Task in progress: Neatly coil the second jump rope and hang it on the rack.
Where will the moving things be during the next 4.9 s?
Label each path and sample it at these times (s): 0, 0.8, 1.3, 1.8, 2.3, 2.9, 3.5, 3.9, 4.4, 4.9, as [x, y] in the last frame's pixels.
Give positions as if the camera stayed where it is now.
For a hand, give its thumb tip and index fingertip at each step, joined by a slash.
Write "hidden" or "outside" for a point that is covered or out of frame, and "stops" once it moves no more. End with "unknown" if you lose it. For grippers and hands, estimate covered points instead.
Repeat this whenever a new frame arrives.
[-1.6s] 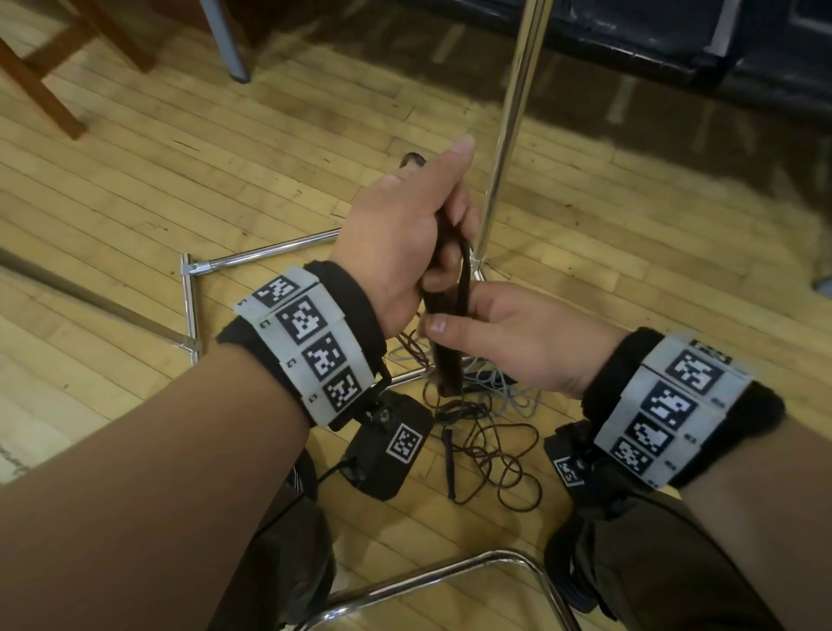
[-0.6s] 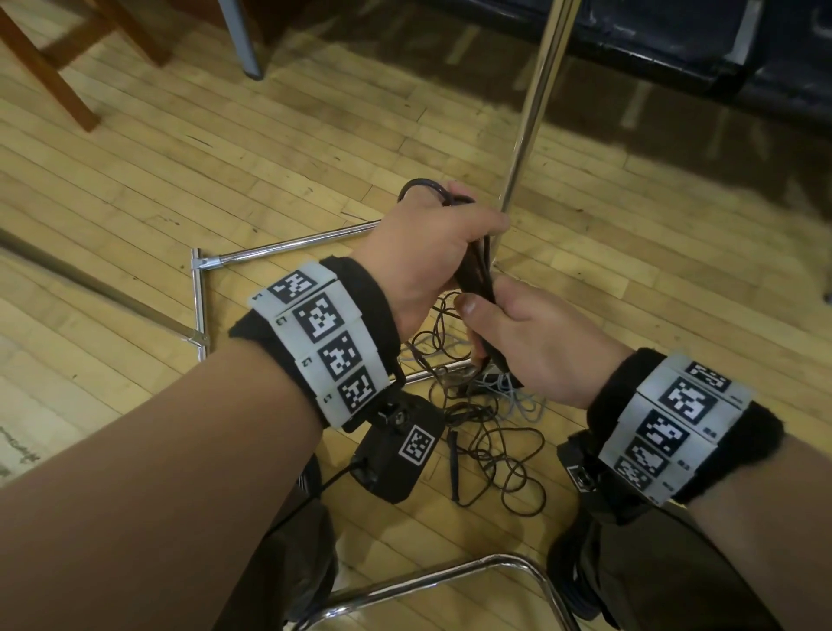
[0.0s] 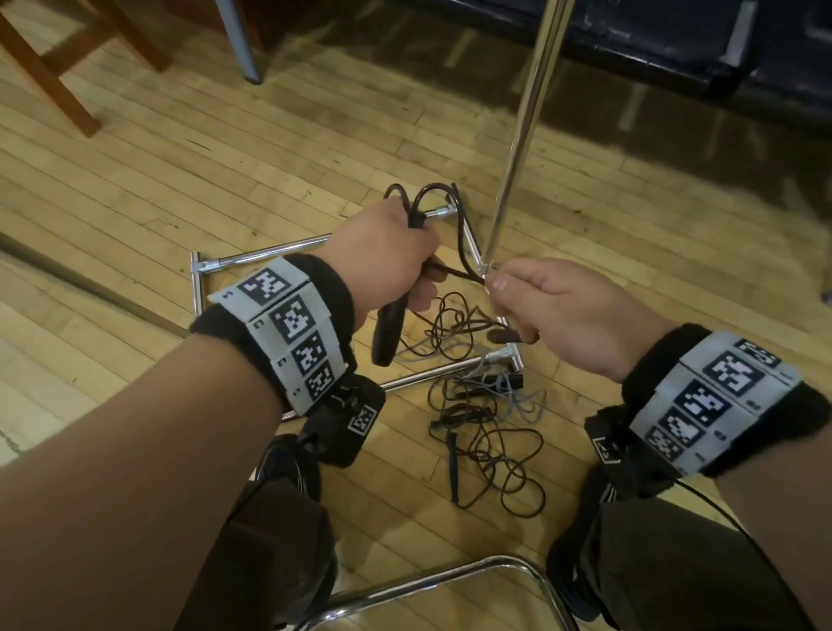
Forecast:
black jump rope with thick handles: [406, 280] [412, 276] [421, 265] [463, 277] [458, 259] [439, 213] [460, 267] [459, 243] [462, 288] [463, 315]
left hand: [434, 235]/[433, 244] [448, 208]/[452, 223] [469, 162]/[460, 203] [505, 308]/[490, 285] [477, 269]/[467, 276] [458, 217]/[464, 220] [448, 201]/[458, 170] [444, 185]/[452, 168] [475, 309]/[437, 292] [442, 346]/[440, 337]
right hand: [489, 274]/[496, 317] [526, 260]/[544, 270] [471, 297]/[459, 322] [545, 207]/[509, 224] [562, 226]/[565, 227] [482, 266]/[476, 299] [462, 244]/[432, 297] [476, 229]/[458, 282] [462, 283]/[480, 298] [446, 331]/[461, 326]

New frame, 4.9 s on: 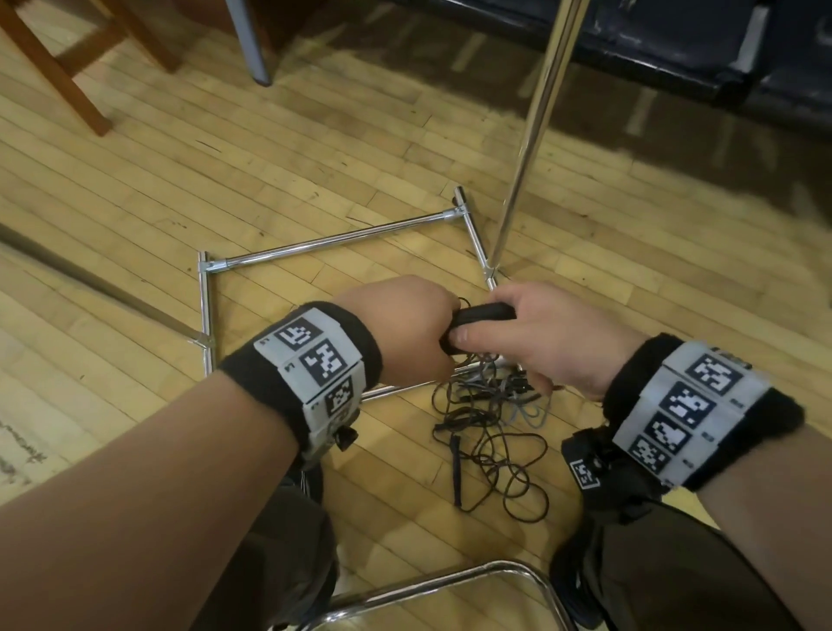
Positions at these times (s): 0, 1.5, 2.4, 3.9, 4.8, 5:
black jump rope with thick handles: [471, 319] [508, 355] [465, 206] [447, 257] [511, 379] [522, 387]
left hand: [449, 350]/[446, 340] [468, 363]/[473, 363] [491, 268]/[480, 266] [439, 296]/[431, 293] [481, 385]/[469, 387] [494, 403]/[485, 406]
right hand: [454, 335]/[468, 330] [482, 278]/[552, 331] [507, 245]/[482, 274] [464, 324]/[473, 339] [485, 314]/[503, 336] [486, 317]/[505, 336]

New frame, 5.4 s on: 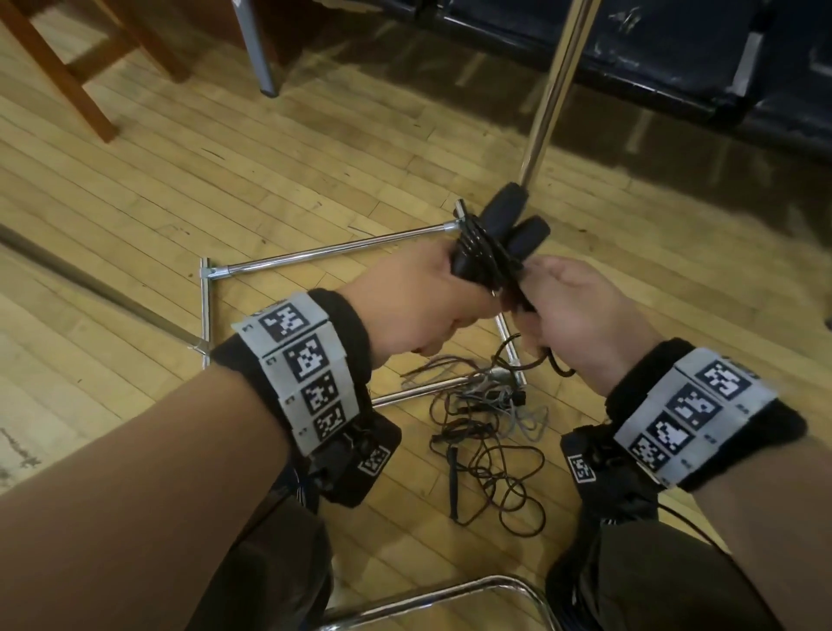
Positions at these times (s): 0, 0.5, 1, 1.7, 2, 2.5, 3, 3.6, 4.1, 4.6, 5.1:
black jump rope with thick handles: [486, 251] [427, 230] [444, 298] [474, 237] [447, 275] [475, 360] [486, 375] [526, 446] [461, 225] [521, 395] [521, 262]
left hand: [497, 315]/[489, 300] [440, 281]/[435, 277] [409, 321]/[416, 312] [482, 303]/[478, 298] [437, 312]/[434, 319] [448, 377]/[438, 379] [464, 402]/[462, 393] [481, 456]/[474, 450] [450, 276]/[445, 273] [477, 388]/[463, 396] [495, 318]/[499, 307]
right hand: [518, 265]/[500, 301] [473, 328]/[476, 343] [480, 317]/[505, 349] [510, 284]/[514, 338] [470, 350]/[474, 362] [475, 377]/[493, 353] [474, 388]/[476, 356] [504, 391]/[526, 383] [487, 329]/[506, 376] [497, 340]/[523, 356] [529, 299]/[537, 345]

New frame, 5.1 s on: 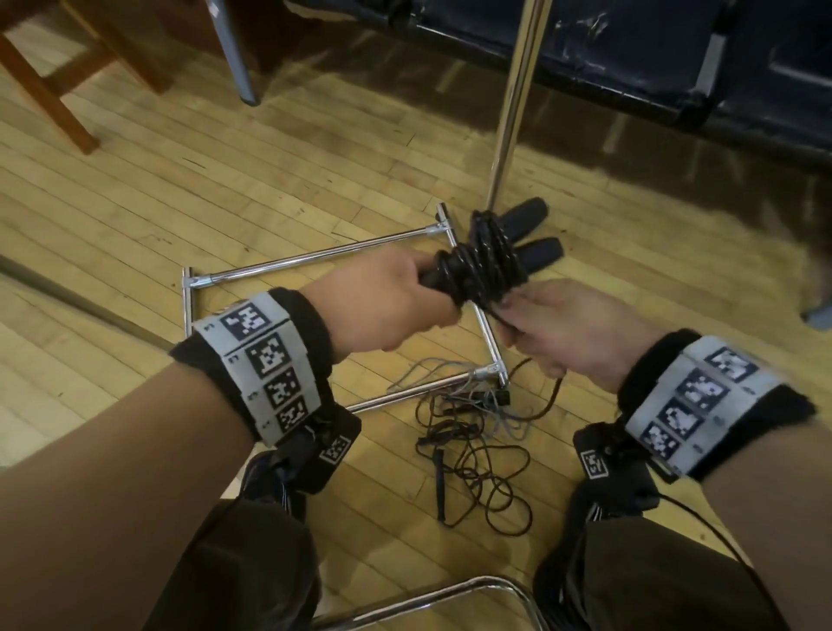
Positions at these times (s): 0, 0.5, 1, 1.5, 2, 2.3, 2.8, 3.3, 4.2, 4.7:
black jump rope with thick handles: [484, 261] [469, 413] [467, 257] [477, 416] [486, 364] [473, 338] [443, 331] [428, 305] [432, 301] [456, 273]
left hand: [460, 317]/[463, 307] [430, 400]/[426, 396] [452, 308]/[443, 307] [434, 405]/[434, 399] [451, 382]/[451, 375] [433, 314]/[429, 266] [477, 315]/[474, 313] [442, 297]/[453, 271] [454, 271]/[455, 261] [477, 273]/[460, 281]
right hand: [494, 298]/[504, 343] [436, 387]/[456, 387] [478, 343]/[474, 363] [452, 392]/[469, 382] [475, 300]/[455, 331] [470, 288]/[446, 320] [456, 285]/[463, 322] [518, 281]/[510, 297] [506, 256]/[486, 229] [490, 269]/[486, 257]

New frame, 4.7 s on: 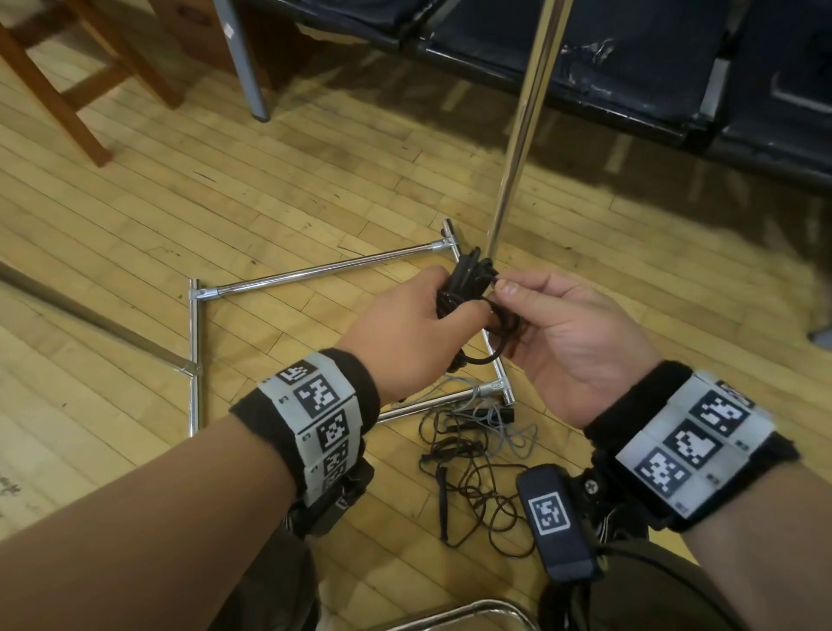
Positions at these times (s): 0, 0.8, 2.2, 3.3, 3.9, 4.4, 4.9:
black jump rope with thick handles: [465, 297] [471, 293] [477, 334] [472, 390] [481, 350] [488, 316] [498, 327]
left hand: [486, 297]/[469, 304] [477, 291]/[462, 313] [486, 315]/[470, 343] [488, 413]/[458, 408] [511, 337]/[478, 367] [515, 308]/[495, 339] [573, 266]/[561, 250]
right hand: [499, 293]/[495, 281] [507, 298]/[501, 279] [495, 304]/[485, 296] [493, 348]/[486, 351] [539, 277]/[523, 302] [531, 267]/[506, 282] [574, 209]/[543, 238]

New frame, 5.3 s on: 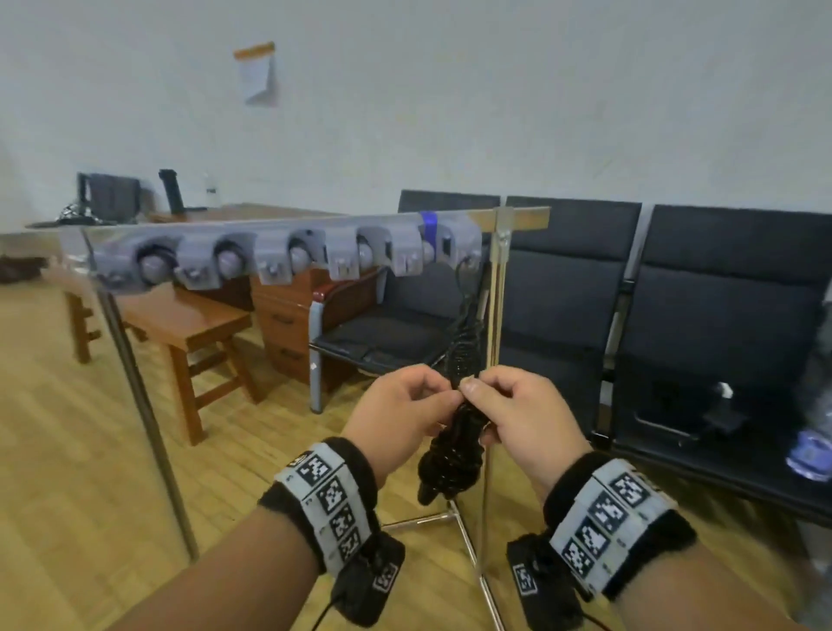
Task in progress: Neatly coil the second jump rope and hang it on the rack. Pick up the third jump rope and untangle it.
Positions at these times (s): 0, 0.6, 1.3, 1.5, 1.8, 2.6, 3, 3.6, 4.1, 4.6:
black jump rope with thick handles: [455, 449] [424, 357] [418, 350] [418, 350] hidden hidden hidden hidden hidden hidden
left hand: [464, 396]/[457, 401] [401, 290]/[406, 292] [417, 386]/[409, 400] [461, 523]/[458, 527] outside outside outside [497, 578]/[498, 587] [498, 525]/[491, 549] [514, 536]/[520, 524]
right hand: [466, 382]/[461, 401] [431, 267]/[425, 296] [449, 390]/[446, 401] [475, 492]/[475, 508] [498, 590]/[500, 602] outside outside [529, 546]/[520, 567] [509, 548]/[514, 576] [504, 572]/[519, 603]

